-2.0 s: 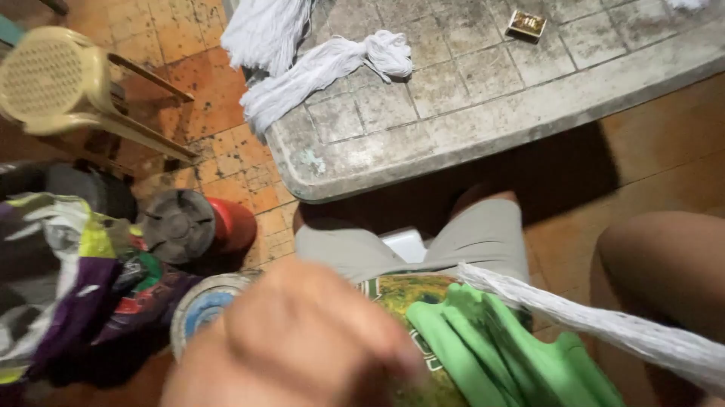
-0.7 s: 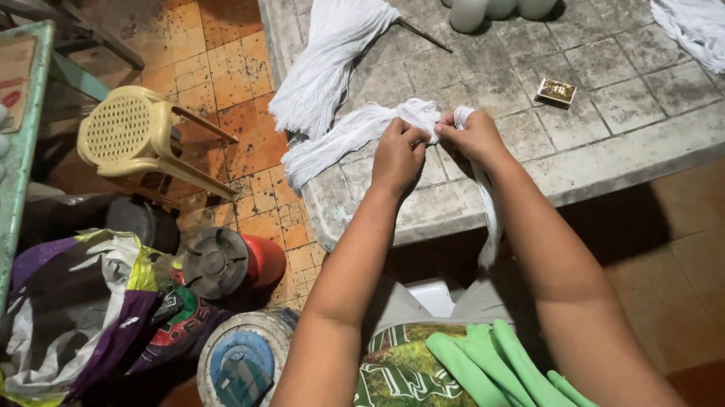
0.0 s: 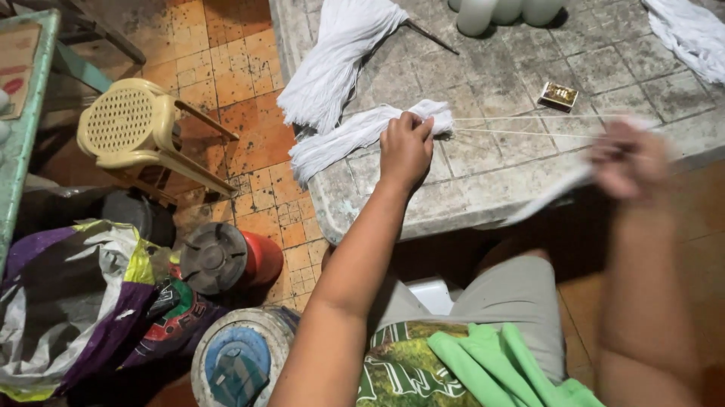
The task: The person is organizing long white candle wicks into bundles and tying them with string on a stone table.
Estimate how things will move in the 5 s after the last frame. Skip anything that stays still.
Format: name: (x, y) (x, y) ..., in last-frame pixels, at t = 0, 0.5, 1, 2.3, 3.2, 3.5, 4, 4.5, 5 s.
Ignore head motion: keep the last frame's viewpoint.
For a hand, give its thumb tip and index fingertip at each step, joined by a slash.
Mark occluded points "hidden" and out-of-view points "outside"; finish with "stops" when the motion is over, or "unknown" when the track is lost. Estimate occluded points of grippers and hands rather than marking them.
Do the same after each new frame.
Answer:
long thin bundle of white wicks: (578, 177) (552, 233) (576, 192) (531, 180) (472, 209) (490, 190) (493, 193) (463, 215) (599, 160)
left hand: (429, 140)/(433, 123) (500, 188)/(507, 164) (336, 181)/(336, 181) (388, 167)/(388, 158) (444, 178)/(441, 169) (451, 184)/(449, 178) (450, 183)/(446, 178) (458, 184)/(458, 176) (439, 131)/(442, 129)
right hand: (621, 132)/(635, 143) (505, 177)/(502, 176) (563, 145)/(568, 150) (519, 174)/(506, 152) (454, 182)/(454, 180) (458, 179)/(461, 177) (458, 185)/(461, 180) (525, 159)/(508, 169) (556, 112)/(553, 93)

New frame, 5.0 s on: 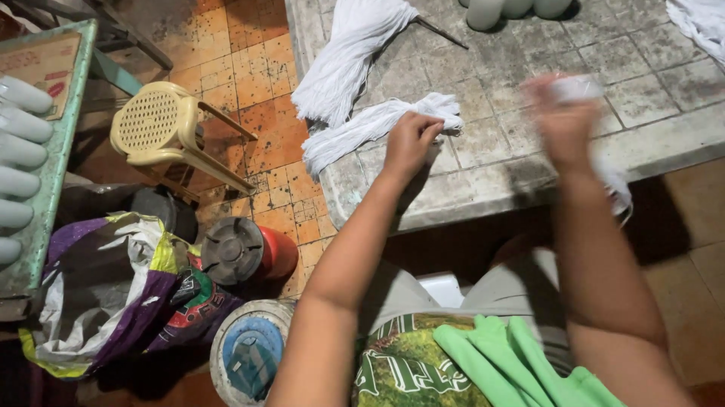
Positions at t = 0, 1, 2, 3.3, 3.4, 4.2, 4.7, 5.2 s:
long thin bundle of white wicks: (595, 153) (611, 193) (575, 148) (484, 182) (494, 178) (490, 179) (484, 198) (473, 195)
left hand: (438, 126)/(442, 125) (468, 132)/(472, 115) (362, 196)/(361, 192) (462, 184)/(463, 157) (462, 183)/(460, 163) (446, 176)/(443, 169) (451, 179)/(447, 172) (457, 174)/(458, 166)
right hand: (551, 105)/(547, 86) (595, 139)/(595, 159) (548, 147)/(555, 151) (447, 181)/(459, 177) (451, 176)/(458, 172) (454, 178)/(456, 176) (458, 177)/(462, 172) (494, 167)/(500, 155)

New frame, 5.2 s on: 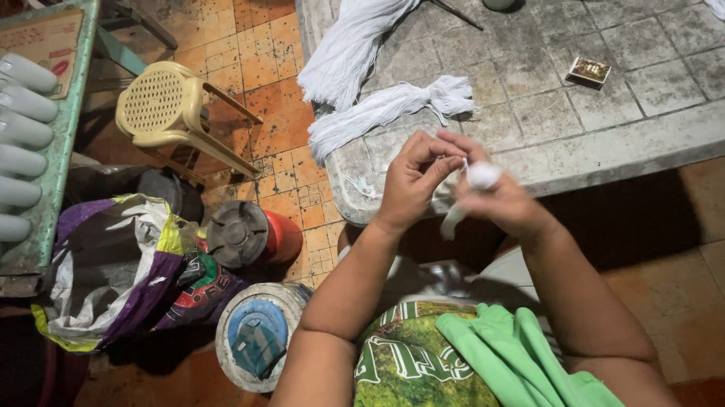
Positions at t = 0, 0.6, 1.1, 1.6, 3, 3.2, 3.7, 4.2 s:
long thin bundle of white wicks: (477, 180) (549, 161) (520, 192) (666, 162) (575, 164) (568, 169) (589, 170) (511, 172)
left hand: (461, 158)/(462, 149) (468, 124)/(478, 118) (455, 108)/(460, 94) (452, 104)/(455, 90) (369, 179)/(363, 184) (361, 160)/(357, 164) (360, 148)/(353, 145) (429, 143)/(435, 133)
right hand: (500, 151)/(506, 139) (579, 74)/(578, 73) (479, 110)/(481, 107) (711, 137)/(720, 110) (579, 124)/(593, 117) (571, 121)/(582, 116) (611, 116)/(621, 106) (467, 158)/(473, 144)

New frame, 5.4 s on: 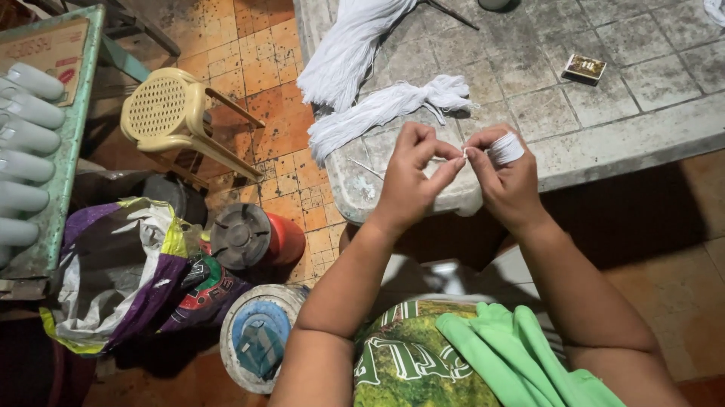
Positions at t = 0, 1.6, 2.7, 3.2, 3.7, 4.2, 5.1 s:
long thin bundle of white wicks: (502, 154) (537, 169) (601, 132) (513, 189) (567, 167) (563, 171) (637, 141)
left hand: (459, 157)/(455, 153) (456, 101)/(462, 97) (472, 114)/(483, 101) (376, 158)/(381, 166) (359, 162)/(360, 159) (384, 172)/(378, 175) (403, 166)/(393, 150)
right hand: (465, 149)/(469, 149) (520, 85)/(523, 80) (568, 126)/(579, 136) (554, 130)/(561, 138) (578, 122)/(580, 131) (582, 126)/(582, 133) (594, 135)/(607, 129)

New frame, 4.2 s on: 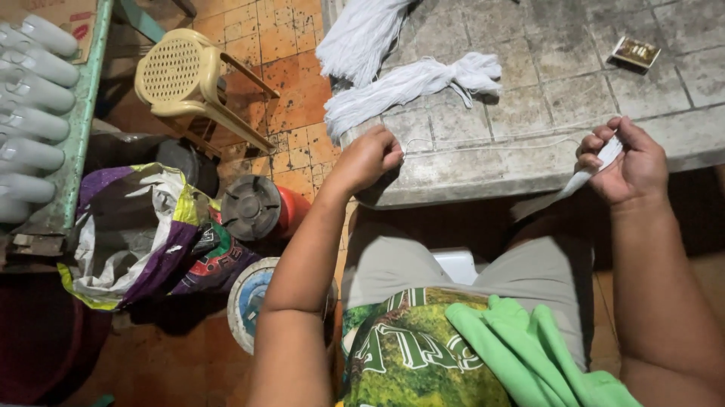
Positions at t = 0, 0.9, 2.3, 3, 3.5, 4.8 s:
long thin bundle of white wicks: (591, 167) (683, 141) (534, 157) (523, 171) hidden (565, 134)
left hand: (398, 155)/(391, 158) (419, 149)/(410, 132) (486, 156)/(485, 151) (493, 152)/(491, 142) (461, 106)/(466, 104) (463, 86)/(460, 90)
right hand: (620, 119)/(618, 127) (634, 130)/(650, 125) (496, 147)/(499, 149) (549, 137)/(532, 146) unknown

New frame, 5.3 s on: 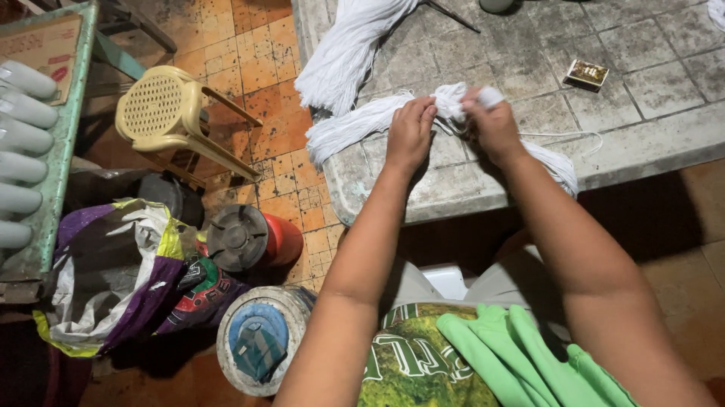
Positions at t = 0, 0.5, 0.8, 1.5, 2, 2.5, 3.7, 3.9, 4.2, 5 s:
long thin bundle of white wicks: (537, 154) (696, 202) (520, 207) (568, 184) (566, 187) (597, 179) (470, 210) (465, 217) (500, 180) (513, 177)
left hand: (435, 108)/(434, 104) (433, 105)/(435, 95) (505, 153)/(513, 127) (348, 167)/(349, 167) (360, 176)/(355, 178) (361, 176)/(356, 170) (464, 187)/(465, 179) (466, 190)/(466, 183) (458, 170)/(457, 163) (469, 170)/(466, 164)
right hand: (464, 106)/(465, 106) outside/(715, 101) (504, 151)/(508, 157) (557, 129)/(561, 133) (557, 128)/(561, 133) (613, 122)/(608, 131) (467, 180)/(449, 172) (456, 185)/(445, 185) (469, 174)/(470, 173) (500, 154)/(493, 165)

